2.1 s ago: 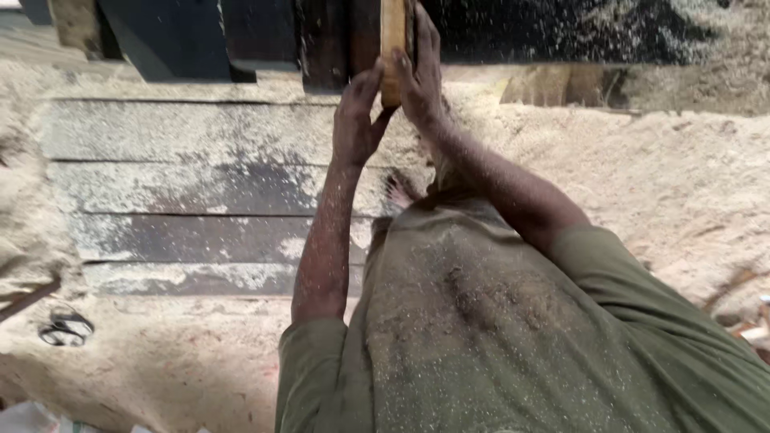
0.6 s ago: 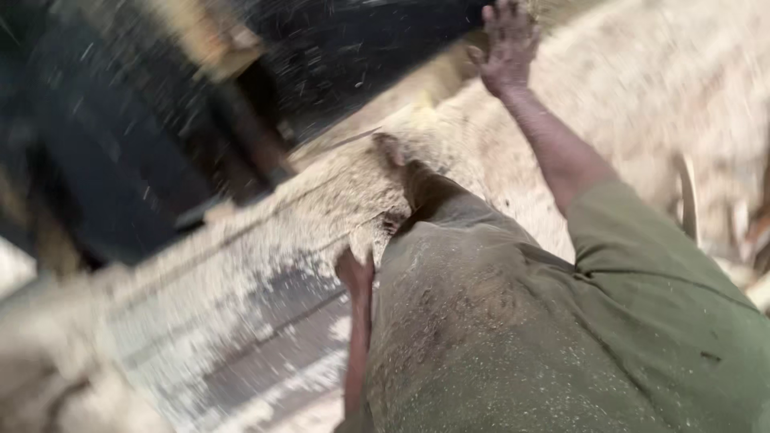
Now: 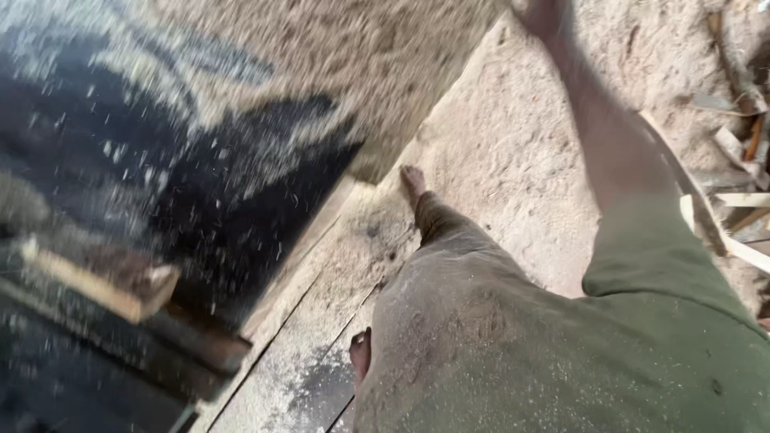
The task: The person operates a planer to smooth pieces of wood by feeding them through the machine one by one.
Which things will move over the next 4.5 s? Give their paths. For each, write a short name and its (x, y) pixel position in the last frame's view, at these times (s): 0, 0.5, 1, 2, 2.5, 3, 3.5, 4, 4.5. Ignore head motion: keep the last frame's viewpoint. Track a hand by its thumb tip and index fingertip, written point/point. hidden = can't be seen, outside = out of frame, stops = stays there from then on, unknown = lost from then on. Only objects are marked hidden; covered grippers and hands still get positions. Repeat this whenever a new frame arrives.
reddish-brown rough timber piece: hidden hidden hidden (406, 38) (389, 30) (370, 100) (387, 206) (358, 234) (319, 250)
left hand: (371, 315)/(367, 320) (387, 279)/(383, 290) (387, 262)/(381, 268) (397, 232)/(384, 224) (455, 137)/(442, 135) (366, 175)/(398, 160) (409, 290)/(384, 279) (411, 302)/(382, 288) (346, 273)/(336, 267)

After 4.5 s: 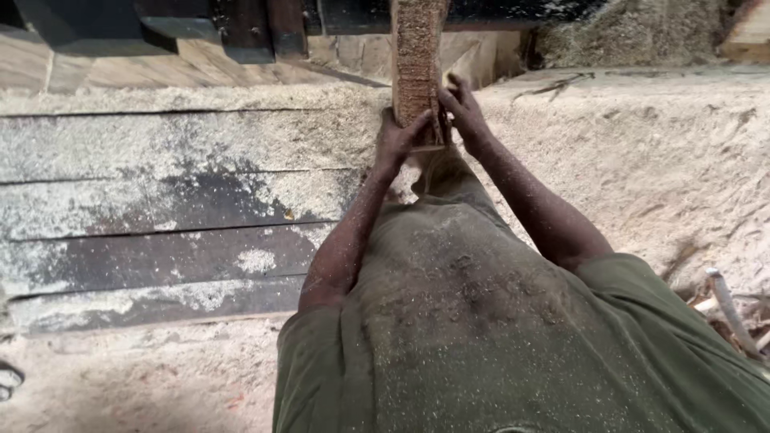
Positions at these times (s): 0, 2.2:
reddish-brown rough timber piece: (417, 70) (360, 50)
left hand: (427, 109)/(404, 102) (380, 129)/(332, 78)
right hand: (436, 84)/(448, 66) (348, 20)/outside

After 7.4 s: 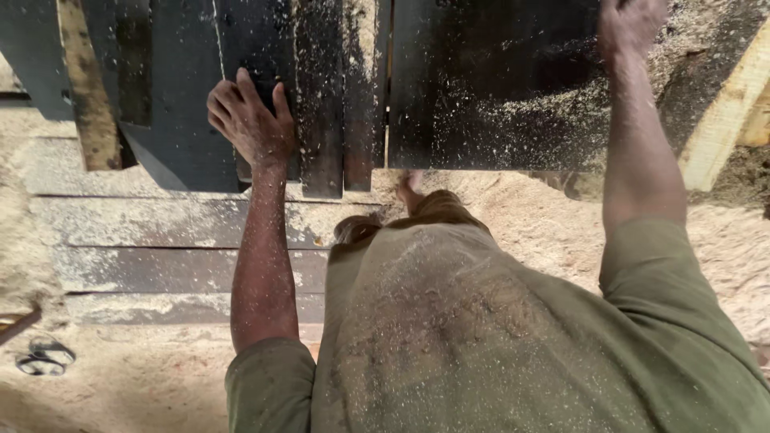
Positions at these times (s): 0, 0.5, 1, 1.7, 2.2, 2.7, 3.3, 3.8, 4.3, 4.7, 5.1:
reddish-brown rough timber piece: hidden hidden (484, 146) (407, 226) (396, 173) (395, 183) (394, 152) (397, 124) (400, 94) (401, 48) (407, 2)
left hand: (277, 82)/(242, 72) (270, 78)/(236, 70) (409, 172)/(384, 147) (400, 292)/(390, 273) (390, 223)/(385, 211) (398, 230)/(365, 195) (386, 207)/(382, 188) unknown

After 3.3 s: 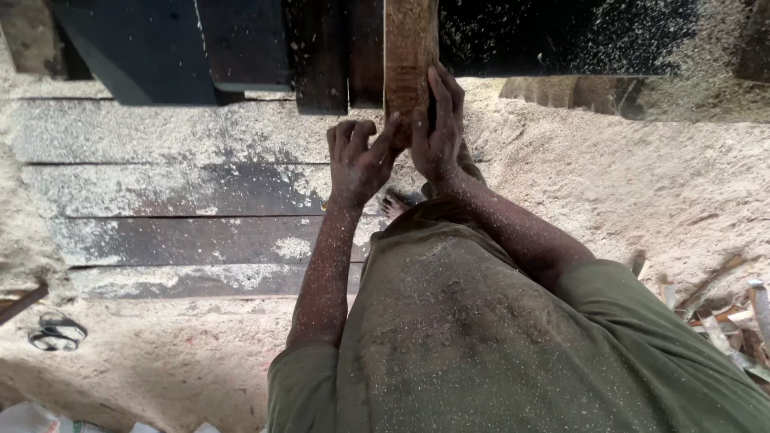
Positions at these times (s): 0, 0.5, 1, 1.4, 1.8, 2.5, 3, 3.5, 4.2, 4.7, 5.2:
reddish-brown rough timber piece: (409, 66) (411, 26) outside outside outside hidden hidden (540, 52) (414, 166) (404, 116) (404, 99)

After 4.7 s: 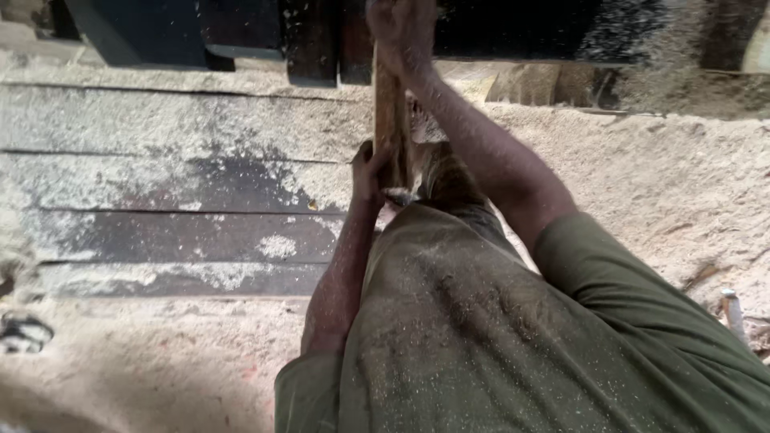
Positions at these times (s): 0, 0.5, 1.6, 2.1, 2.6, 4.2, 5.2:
reddish-brown rough timber piece: (392, 108) (392, 87) outside outside outside hidden hidden
pale yellow slab with dark bark: (736, 36) (736, 36) (736, 36) (736, 36) (662, 73) (453, 63) (431, 111)
left hand: (386, 145)/(388, 139) (389, 117)/(370, 96) outside outside (262, 26)/(221, 8) (443, 163)/(442, 143) (417, 181)/(407, 157)

